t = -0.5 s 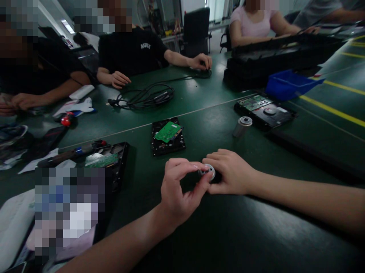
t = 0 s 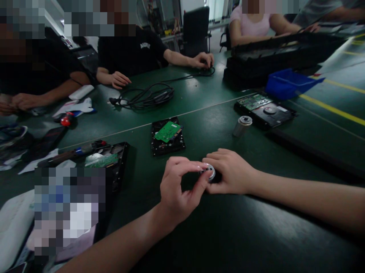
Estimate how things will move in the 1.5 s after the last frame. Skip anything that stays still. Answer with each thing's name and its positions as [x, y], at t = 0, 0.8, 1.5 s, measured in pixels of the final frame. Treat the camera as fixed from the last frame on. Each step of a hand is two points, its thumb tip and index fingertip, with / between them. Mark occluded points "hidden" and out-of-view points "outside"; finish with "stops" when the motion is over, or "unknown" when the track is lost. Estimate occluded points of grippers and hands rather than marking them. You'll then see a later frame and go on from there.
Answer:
left hand: [206, 174]/[201, 169] [194, 162]/[193, 158] [187, 161]/[179, 159]

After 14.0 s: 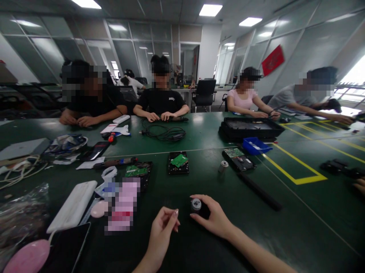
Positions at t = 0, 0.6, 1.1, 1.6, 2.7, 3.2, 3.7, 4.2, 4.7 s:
silver cylindrical motor: [196, 206] [197, 208] [195, 210] outside outside outside outside outside outside
left hand: [180, 213]/[179, 217] [198, 205]/[199, 204] [186, 209]/[187, 209] [170, 268]/[170, 256] outside outside outside outside/[163, 261] outside
right hand: [195, 215]/[192, 199] [195, 216]/[192, 202] [193, 220]/[193, 207] outside outside outside outside outside outside

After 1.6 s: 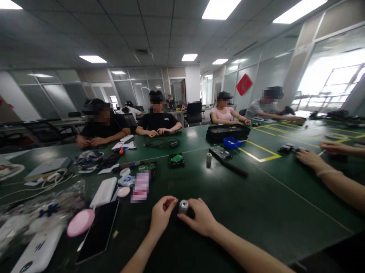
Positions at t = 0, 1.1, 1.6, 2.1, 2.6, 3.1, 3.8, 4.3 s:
silver cylindrical motor: [183, 208] [186, 210] [185, 208] [185, 209] [187, 208] [185, 214] [184, 217] [184, 217]
left hand: [177, 197]/[177, 197] [186, 207]/[187, 204] [186, 213]/[188, 200] [183, 204]/[184, 200] [174, 215]/[173, 205] [177, 203]/[177, 203] [182, 216]/[187, 212] [182, 214]/[188, 210]
right hand: [181, 212]/[184, 206] [182, 219]/[186, 210] [179, 218]/[184, 211] [181, 220]/[183, 210] [183, 220]/[189, 211] [181, 225]/[185, 215] [179, 230]/[182, 218] [179, 230]/[183, 218]

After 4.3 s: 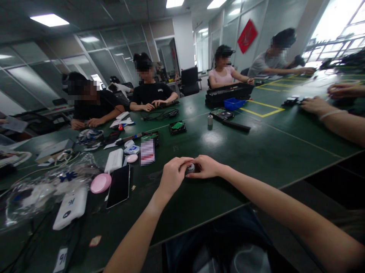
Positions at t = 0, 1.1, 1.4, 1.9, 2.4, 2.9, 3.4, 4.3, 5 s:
left hand: [189, 164]/[194, 160] [177, 166]/[176, 160] [175, 174]/[176, 163] [186, 164]/[184, 155] [190, 167]/[191, 158] [193, 166]/[192, 158] [178, 171]/[176, 166] [189, 163]/[184, 162] [191, 164]/[188, 163]

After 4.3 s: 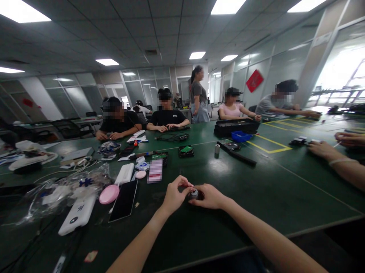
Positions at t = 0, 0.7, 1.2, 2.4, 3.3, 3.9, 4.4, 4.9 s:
left hand: [194, 188]/[190, 186] [196, 189]/[193, 189] [197, 191]/[193, 185] [183, 192]/[184, 188] [194, 192]/[196, 184] [194, 191]/[194, 181] [194, 189]/[193, 187] [184, 194]/[185, 190]

